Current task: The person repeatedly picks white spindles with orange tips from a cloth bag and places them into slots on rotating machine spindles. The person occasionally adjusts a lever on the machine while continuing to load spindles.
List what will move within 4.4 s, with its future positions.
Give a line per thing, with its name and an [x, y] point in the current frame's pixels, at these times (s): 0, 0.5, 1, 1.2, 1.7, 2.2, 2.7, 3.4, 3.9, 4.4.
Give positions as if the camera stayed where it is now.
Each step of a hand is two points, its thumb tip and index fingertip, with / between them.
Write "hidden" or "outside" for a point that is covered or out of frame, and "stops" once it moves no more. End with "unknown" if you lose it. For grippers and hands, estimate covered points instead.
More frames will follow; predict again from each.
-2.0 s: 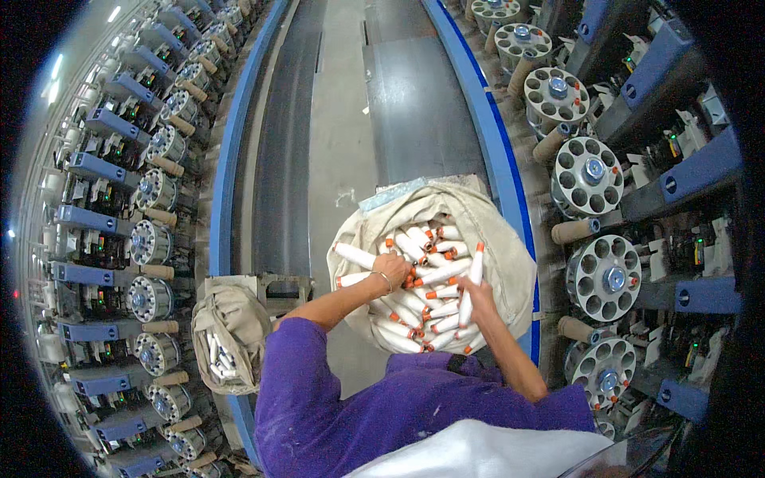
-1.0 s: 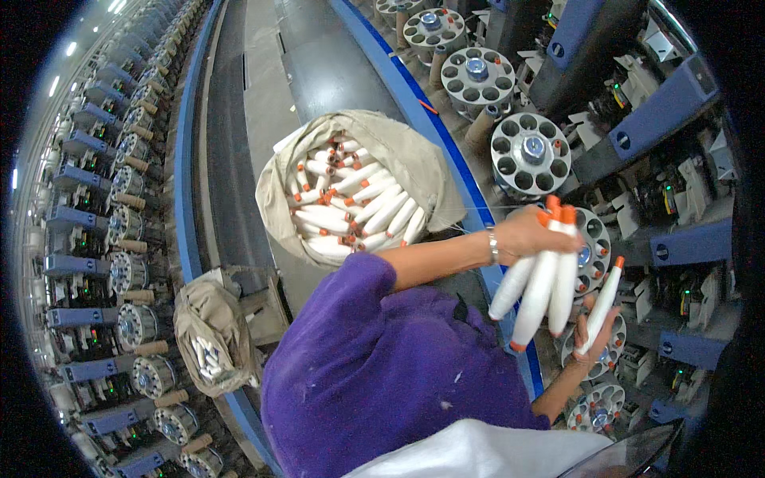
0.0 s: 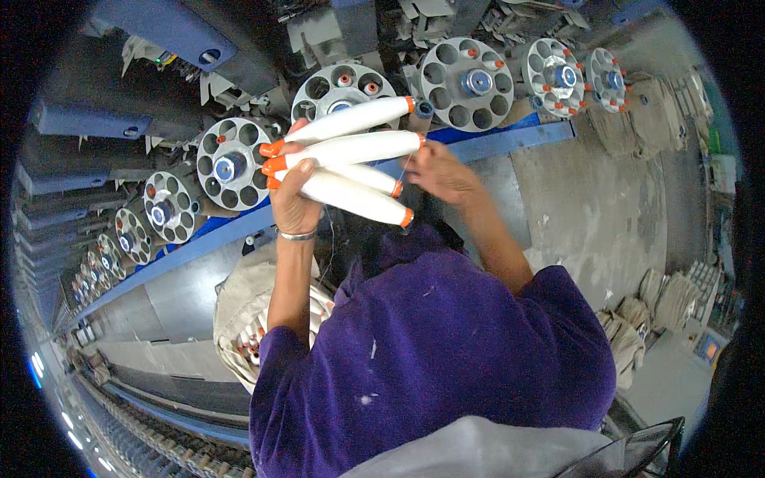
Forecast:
bunch of white spindles with orange tips: [349, 158] [354, 147] [457, 103] [493, 90] [464, 65] [432, 37] [413, 43] [437, 53] [474, 116] [461, 114]
left hand: [308, 166]/[297, 146] [307, 140]/[306, 116] [439, 81]/[433, 62] [504, 89]/[501, 74] [480, 10]/[494, 24] outside outside/[389, 1] outside [475, 130]/[480, 125] [501, 39]/[499, 31]
right hand: [419, 150]/[399, 139] [549, 143]/[549, 143] [518, 156]/[507, 156] [539, 116]/[532, 126] [489, 99]/[471, 92] [479, 96]/[468, 71] [528, 143]/[526, 137] [547, 155]/[545, 162] [501, 159]/[494, 170] [515, 88]/[512, 82]

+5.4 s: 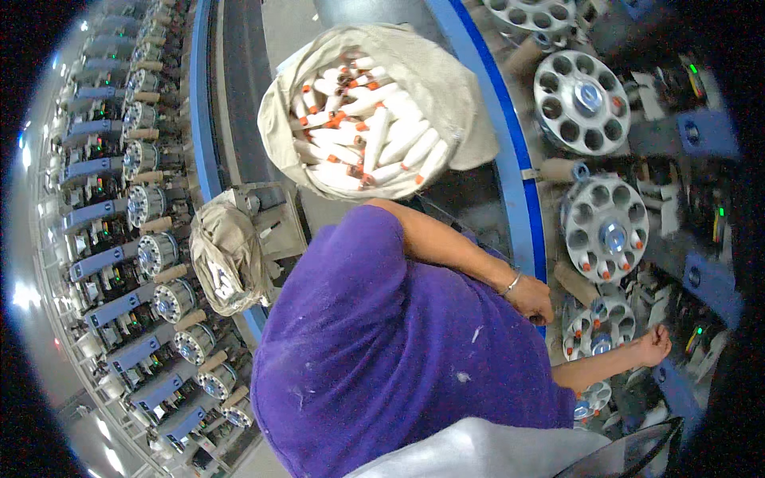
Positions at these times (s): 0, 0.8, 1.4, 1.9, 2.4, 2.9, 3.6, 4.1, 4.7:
bunch of white spindles with orange tips: hidden [335, 96] [275, 86] [281, 95] [437, 169] [560, 271] [586, 199] [612, 163] [633, 212]
left hand: [531, 316]/[539, 316] [308, 101]/[305, 93] [306, 93]/[318, 86] [316, 114]/[314, 114] [447, 170]/[458, 166] [593, 231]/[585, 245] [612, 163]/[608, 169] [635, 104]/[635, 117] [665, 168]/[660, 177]
right hand: [668, 346]/[671, 334] [408, 151]/[406, 137] [381, 94]/[388, 96] [457, 121]/[454, 116] [514, 230]/[506, 219] [549, 347]/[558, 333] [614, 258]/[609, 244] [599, 264]/[597, 251] [602, 263]/[604, 252]

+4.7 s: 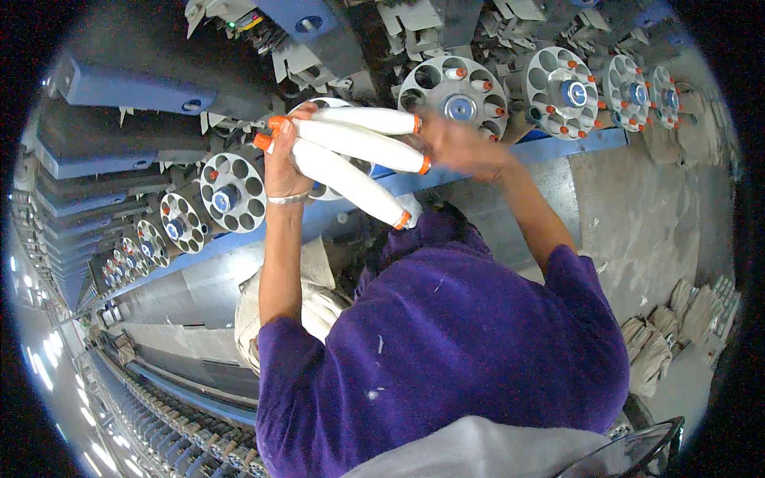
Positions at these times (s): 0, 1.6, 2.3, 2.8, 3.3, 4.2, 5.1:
bunch of white spindles with orange tips: [350, 155] [378, 157] [345, 224] [334, 334] [287, 396] hidden hidden
bunch of white spindles with orange tips: hidden hidden hidden hidden hidden [258, 356] [275, 363]
left hand: [284, 126]/[303, 118] [343, 113]/[355, 123] [334, 181]/[334, 177] [299, 317]/[313, 314] [298, 377]/[298, 373] [251, 346]/[249, 347] [264, 353]/[260, 355]
right hand: [438, 149]/[427, 144] [542, 109]/[536, 107] [521, 68]/[528, 67] [347, 87]/[327, 80] [305, 340]/[302, 342] [284, 318]/[283, 318] [299, 234]/[299, 225]

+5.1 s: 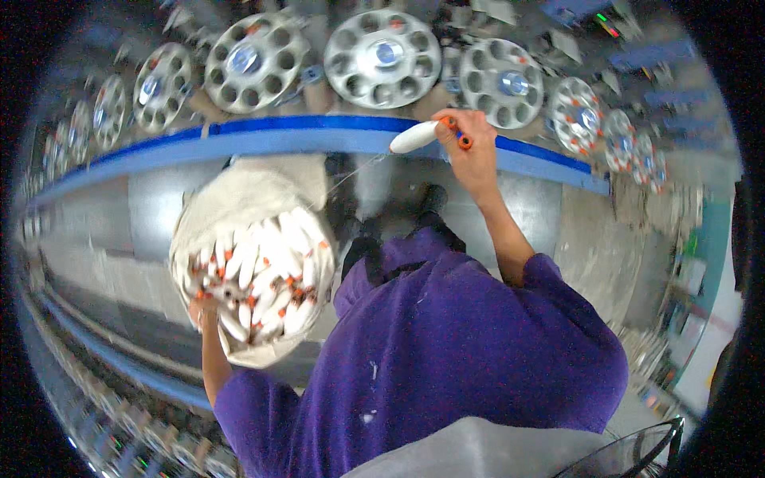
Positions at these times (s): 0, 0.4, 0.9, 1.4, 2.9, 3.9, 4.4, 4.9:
bunch of white spindles with orange tips: [225, 313] [279, 230] [555, 190] [480, 125] [493, 66] [535, 89] [586, 35] [558, 24]
left hand: [213, 298]/[205, 301] [263, 198]/[259, 188] [559, 194]/[551, 184] [494, 64]/[492, 62] [469, 23]/[470, 21] [540, 75]/[532, 62] outside outside
right hand: [438, 128]/[441, 119] [535, 140]/[534, 137] [564, 146]/[551, 141] [518, 115]/[483, 119] [555, 133]/[556, 122] [582, 117]/[573, 109] [557, 94]/[552, 97] [551, 68]/[546, 60]

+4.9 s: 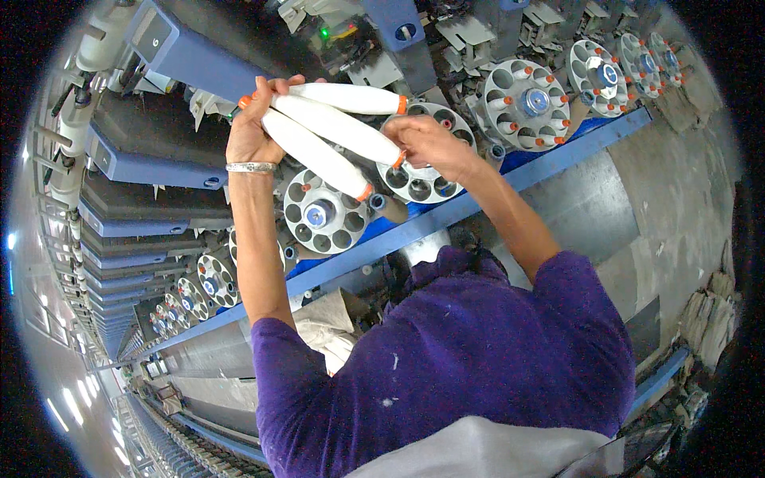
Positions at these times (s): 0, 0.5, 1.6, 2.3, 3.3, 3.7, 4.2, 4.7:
bunch of white spindles with orange tips: [331, 129] [326, 127] [366, 141] [425, 180] hidden hidden hidden hidden
bunch of white spindles with orange tips: hidden hidden hidden hidden hidden [358, 422] [369, 393] [373, 375]
left hand: [254, 81]/[276, 90] [243, 97]/[260, 101] [300, 93]/[329, 110] [410, 128]/[413, 131] [342, 411]/[349, 408] [339, 419]/[347, 417] [346, 404]/[357, 401] [353, 376]/[354, 369]
right hand: [409, 132]/[402, 126] [428, 144]/[433, 156] [480, 187]/[475, 192] [501, 116]/[500, 116] [334, 346]/[329, 341] [333, 346]/[327, 329] [287, 352]/[289, 350] [381, 345]/[383, 341]

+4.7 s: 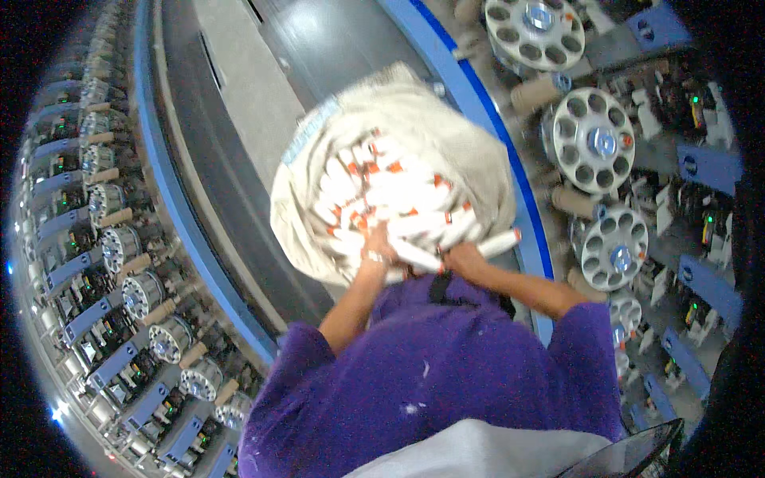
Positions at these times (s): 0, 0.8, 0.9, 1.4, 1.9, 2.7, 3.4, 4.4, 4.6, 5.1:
bunch of white spindles with orange tips: [400, 251] [379, 179] [379, 187] [558, 307] [613, 319] [644, 259] [642, 258] [617, 303] [630, 302] [619, 309]
left hand: [387, 221]/[392, 215] [393, 175]/[384, 168] [394, 176]/[388, 170] [565, 294]/[565, 279] [654, 310]/[640, 306] [667, 227]/[668, 220] [674, 227]/[667, 229] [639, 309]/[635, 303] [665, 298]/[649, 298] [662, 288]/[648, 297]
right hand: [452, 262]/[455, 262] [523, 209]/[533, 201] [533, 221]/[543, 214] [579, 296]/[580, 290] [612, 330]/[593, 325] [627, 298]/[632, 284] [574, 368]/[574, 364] [627, 346]/[625, 347] [614, 332]/[617, 338] [561, 384]/[560, 384]

